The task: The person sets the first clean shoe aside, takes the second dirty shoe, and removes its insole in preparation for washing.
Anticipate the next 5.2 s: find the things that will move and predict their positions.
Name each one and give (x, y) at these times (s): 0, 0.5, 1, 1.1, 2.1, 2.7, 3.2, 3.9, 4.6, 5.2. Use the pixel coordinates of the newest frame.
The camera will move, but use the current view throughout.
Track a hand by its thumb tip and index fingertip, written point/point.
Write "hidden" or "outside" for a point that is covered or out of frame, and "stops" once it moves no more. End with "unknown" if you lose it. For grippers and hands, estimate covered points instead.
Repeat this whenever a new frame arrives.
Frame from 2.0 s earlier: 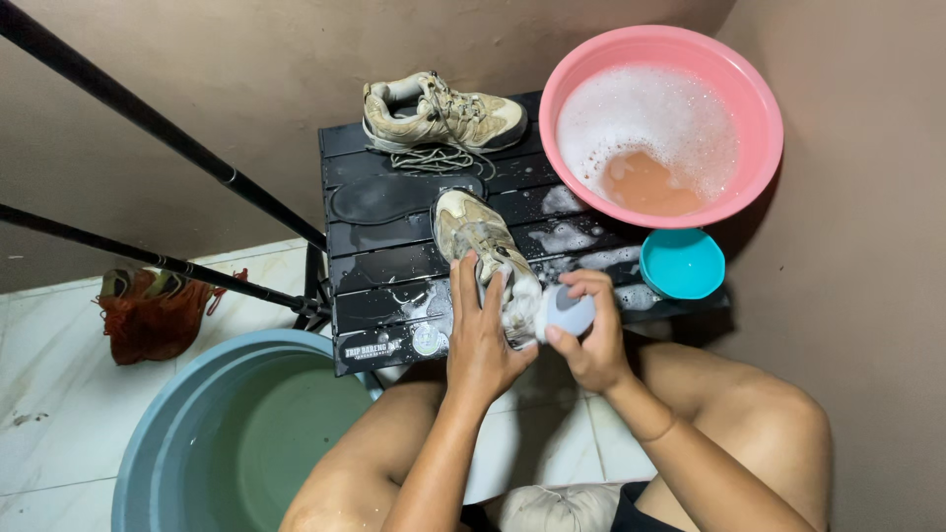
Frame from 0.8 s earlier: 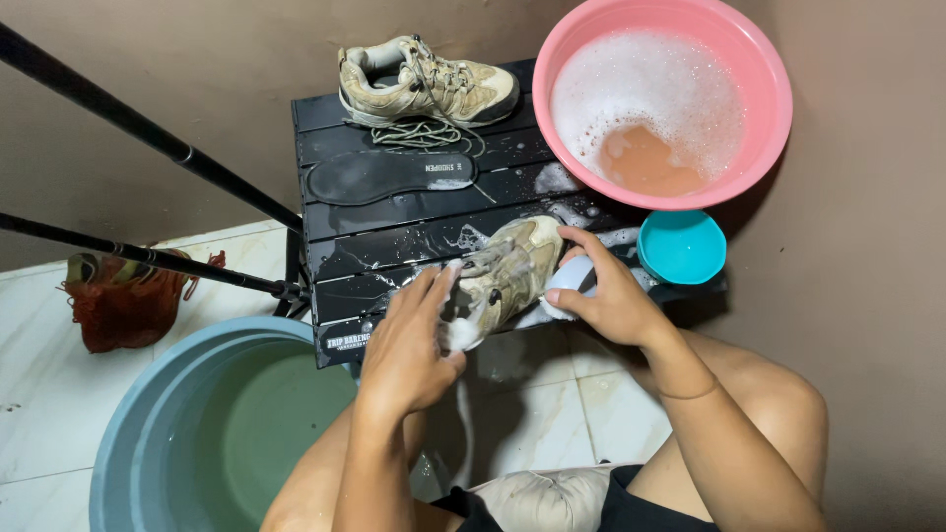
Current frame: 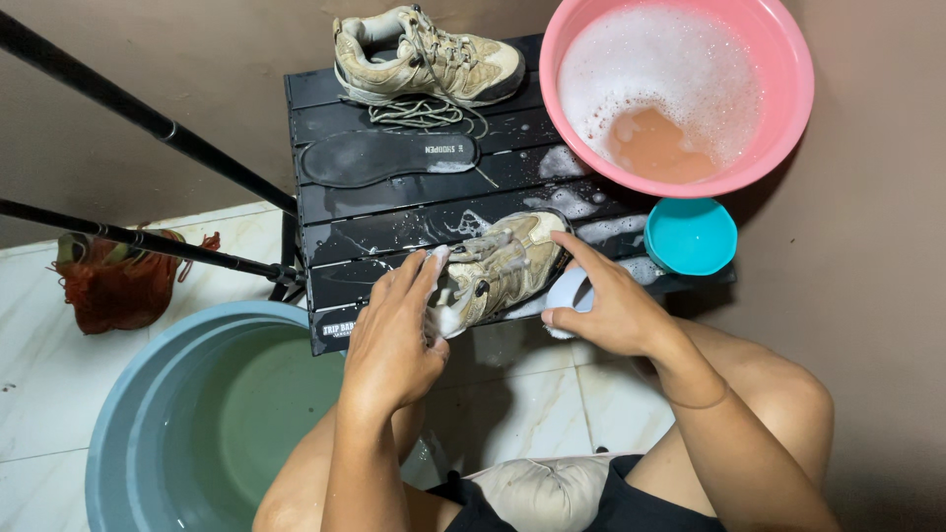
beige hiking shoe: (494, 275) (494, 275) (493, 274) (493, 275) (492, 273) (494, 269) (501, 237) (497, 224) stops
pale blue scrub brush: (566, 299) (566, 301) (570, 309) (573, 307) (551, 314) (587, 256) (544, 284) (540, 271) (532, 287) (531, 292)
left hand: (437, 346)/(439, 251) (437, 345)/(440, 249) (437, 345)/(437, 250) (437, 345)/(439, 250) (438, 346)/(438, 251) (458, 341)/(434, 251) (475, 329)/(466, 271) (508, 313)/(474, 269) (501, 314)/(476, 266) (497, 314)/(488, 271)
right hand: (549, 317)/(553, 234) (551, 318)/(555, 236) (554, 334)/(553, 240) (556, 329)/(557, 241) (535, 330)/(537, 243) (565, 261)/(585, 222) (521, 302)/(547, 261) (514, 288)/(543, 243) (504, 318)/(533, 280) (510, 328)/(536, 283)

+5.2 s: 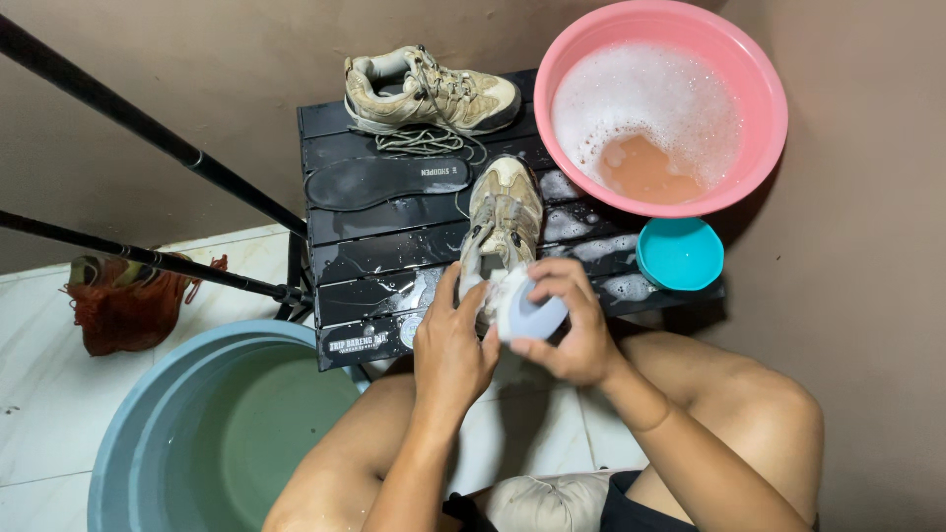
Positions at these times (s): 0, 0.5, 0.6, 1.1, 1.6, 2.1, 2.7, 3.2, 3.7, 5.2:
pale blue scrub brush: (529, 309) (535, 311) (543, 294) (527, 314) (531, 301) (539, 293) (535, 285) (537, 264) (537, 267) (534, 290)
left hand: (497, 331)/(488, 290) (495, 325)/(482, 287) (492, 323)/(480, 287) (483, 319)/(475, 281) (483, 315)/(470, 283) (475, 319)/(486, 263) (517, 332)/(472, 258) (511, 330)/(463, 256) (512, 333)/(466, 255) (499, 329)/(481, 286)
right hand: (509, 344)/(534, 301) (514, 350)/(539, 300) (517, 325)/(547, 284) (502, 349)/(526, 309) (508, 337)/(529, 263) (512, 321)/(537, 264) (506, 314)/(516, 266) (509, 282)/(541, 232) (510, 286)/(543, 252) (509, 316)/(533, 280)

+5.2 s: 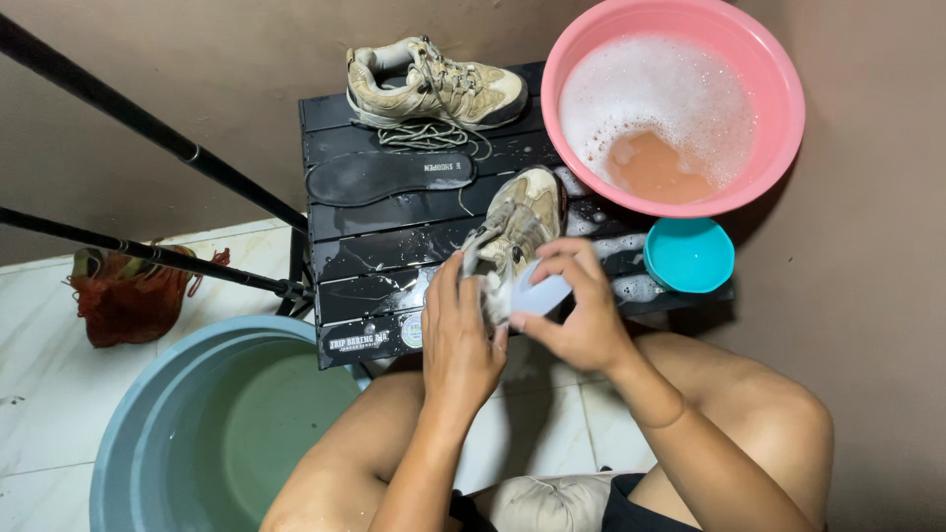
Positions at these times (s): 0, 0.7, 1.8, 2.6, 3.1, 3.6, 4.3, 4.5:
pale blue scrub brush: (538, 291) (545, 268) (548, 264) (554, 256) (560, 255) (548, 273) (540, 276) (551, 256)
left hand: (502, 330)/(484, 286) (510, 328)/(494, 288) (510, 326)/(481, 249) stops
right hand: (512, 317)/(538, 281) (522, 288)/(551, 262) (526, 286)/(554, 260) (531, 279)/(552, 252) (539, 273)/(564, 248) (530, 298)/(552, 270) (522, 309)/(532, 276) (530, 280)/(552, 239)

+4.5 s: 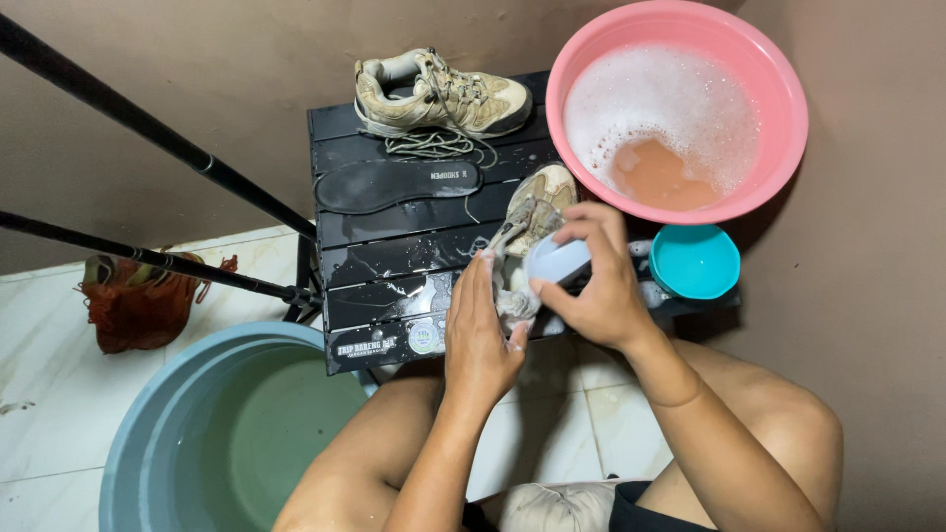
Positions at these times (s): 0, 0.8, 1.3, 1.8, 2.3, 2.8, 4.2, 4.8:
pale blue scrub brush: (557, 260) (567, 259) (569, 266) (567, 273) (559, 283) (563, 281) (516, 286) (509, 306)
left hand: (523, 328)/(488, 255) (523, 329)/(487, 254) (525, 327)/(496, 257) (526, 328)/(516, 287) (524, 328)/(521, 296) (518, 338)/(520, 318) (519, 336)/(494, 292) (531, 335)/(491, 287)
right hand: (537, 283)/(558, 243) (545, 279)/(573, 253) (548, 285)/(576, 261) (549, 295)/(578, 270) (540, 307)/(563, 273) (546, 297)/(562, 265) (501, 312)/(514, 268) (485, 335)/(521, 293)

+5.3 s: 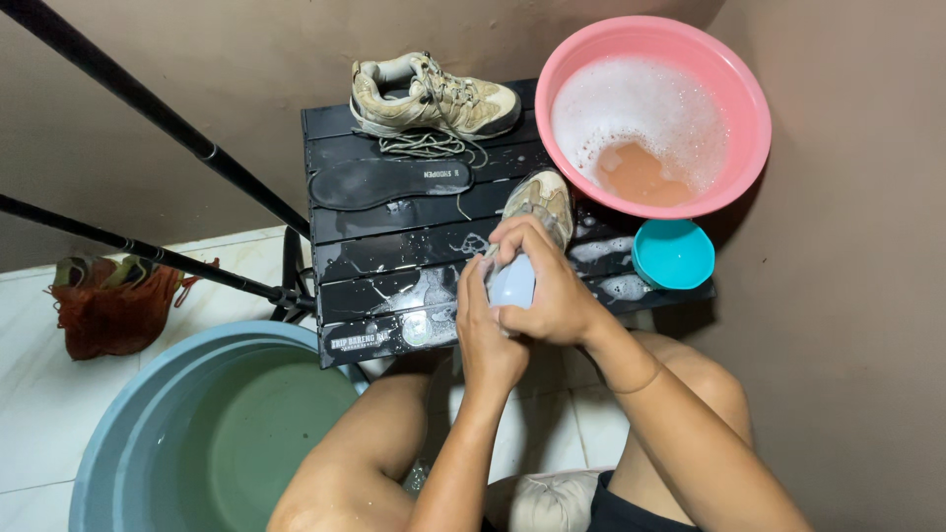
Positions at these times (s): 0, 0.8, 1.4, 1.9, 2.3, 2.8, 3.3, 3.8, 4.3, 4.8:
pale blue scrub brush: (510, 284) (512, 285) (513, 285) (522, 277) (518, 284) (521, 272) (514, 272) (550, 273) (565, 266) (568, 256)
left hand: (514, 319)/(488, 258) (505, 313)/(488, 256) (505, 305)/(489, 258) (512, 301)/(490, 255) (514, 306)/(487, 257) (518, 309)/(486, 253) (521, 308)/(488, 253) (523, 318)/(491, 256) (541, 319)/(526, 287) (531, 321)/(524, 294)
right hand: (494, 312)/(510, 264) (491, 299)/(505, 276) (489, 299)/(513, 281) (498, 287)/(521, 273) (490, 297)/(513, 278) (496, 280)/(522, 269) (488, 285)/(514, 268) (524, 278)/(554, 265) (534, 277)/(578, 244) (534, 260)/(574, 237)

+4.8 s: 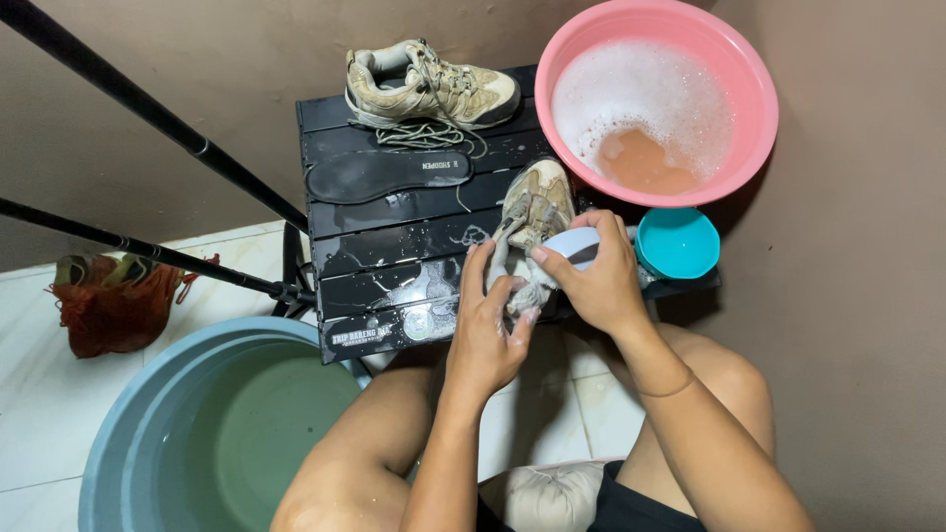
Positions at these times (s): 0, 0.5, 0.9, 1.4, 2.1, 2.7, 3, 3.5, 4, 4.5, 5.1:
pale blue scrub brush: (569, 248) (564, 252) (553, 238) (551, 235) (534, 253) (550, 237) (534, 254) (524, 233) (506, 232) (503, 246) (537, 207)
left hand: (532, 315)/(525, 287) (525, 311)/(519, 295) (528, 307)/(510, 288) (534, 305)/(500, 262) (532, 306)/(489, 246) (531, 306)/(485, 242) (531, 305)/(483, 243) (531, 305)/(474, 237) stops
right hand: (534, 252)/(575, 228) (534, 265)/(580, 238) (530, 257)/(563, 230) (529, 255)/(562, 227) (511, 274)/(532, 237) (526, 250)/(550, 225) (511, 272)/(529, 242) (502, 251)/(531, 223) (482, 253)/(514, 229) (481, 273)/(507, 241) (517, 218)/(551, 203)

